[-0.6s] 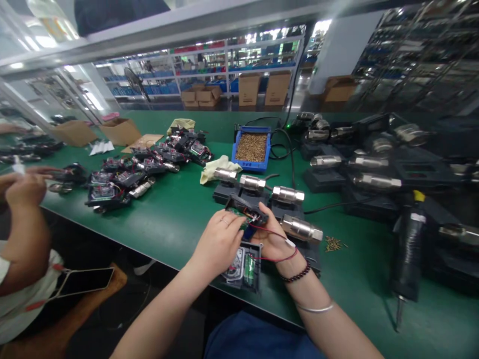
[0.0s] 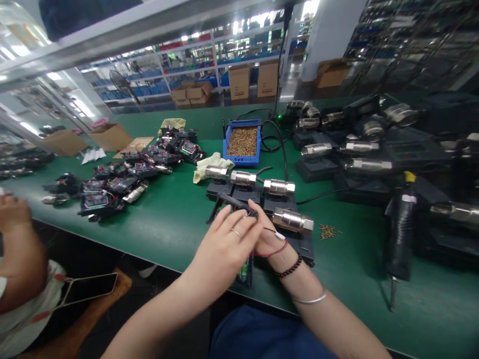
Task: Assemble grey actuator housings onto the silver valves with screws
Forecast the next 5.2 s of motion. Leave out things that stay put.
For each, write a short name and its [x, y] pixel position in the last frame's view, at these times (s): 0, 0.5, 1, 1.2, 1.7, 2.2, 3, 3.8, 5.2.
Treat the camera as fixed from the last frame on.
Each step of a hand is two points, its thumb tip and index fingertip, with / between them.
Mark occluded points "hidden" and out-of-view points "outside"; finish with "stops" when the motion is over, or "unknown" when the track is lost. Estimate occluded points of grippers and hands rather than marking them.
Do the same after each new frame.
grey actuator housing with silver valve: [242, 234] [236, 252] [242, 241] [236, 239] [239, 230] [236, 234] [241, 234] [236, 261] [243, 298]
left hand: [250, 237]/[264, 228] [248, 233]/[253, 238] [232, 226]/[249, 220] [221, 221]/[217, 232] [234, 253]/[258, 245] [246, 260]/[251, 260] [241, 252]/[242, 236] [244, 273]/[197, 254] [240, 328]/[226, 274]
right hand: [244, 205]/[240, 213] [243, 202]/[239, 214] [248, 203]/[235, 209] [249, 204]/[236, 209] [249, 205]/[235, 210] [249, 207]/[236, 213] [251, 228]/[243, 215] [242, 283]/[231, 243] [253, 332]/[240, 282]

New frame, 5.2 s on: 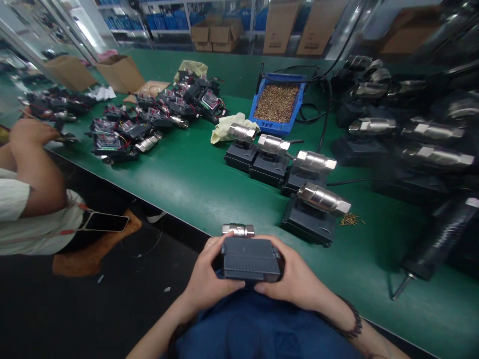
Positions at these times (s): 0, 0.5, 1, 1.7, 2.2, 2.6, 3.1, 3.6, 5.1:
grey actuator housing with silver valve: [249, 258] [250, 262] [251, 261] [252, 264] [253, 265] [252, 265] [254, 270] [254, 272] [245, 200]
left hand: [245, 282]/[235, 235] [250, 285]/[238, 245] [250, 283]/[237, 246] [248, 282]/[232, 231] [251, 282]/[227, 231] [254, 284]/[238, 249] [253, 288]/[241, 254] [254, 290]/[242, 256] [237, 212]/[235, 192]
right hand: [255, 286]/[248, 244] [259, 290]/[249, 247] [262, 288]/[249, 245] [255, 288]/[255, 228] [256, 282]/[259, 232] [253, 292]/[255, 246] [258, 266]/[253, 254] [254, 266]/[251, 256] [304, 235]/[293, 230]

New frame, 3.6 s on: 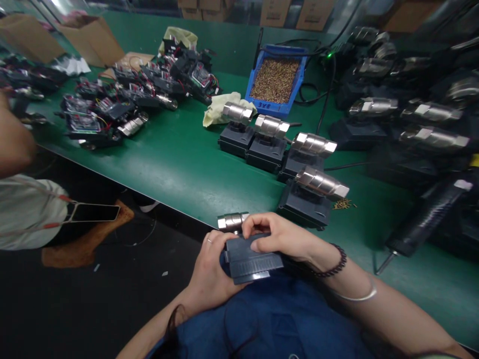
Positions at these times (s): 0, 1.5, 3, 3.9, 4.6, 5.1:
grey actuator housing with silver valve: [250, 257] [241, 186] [253, 213] stops
left hand: [250, 273]/[238, 242] [232, 199]/[230, 178] [253, 217]/[239, 198] [252, 213]/[238, 197] stops
right hand: [250, 252]/[247, 241] [301, 220]/[289, 215] [259, 202]/[248, 198] [262, 189]/[256, 192] [259, 196]/[250, 200] [257, 199]/[257, 202]

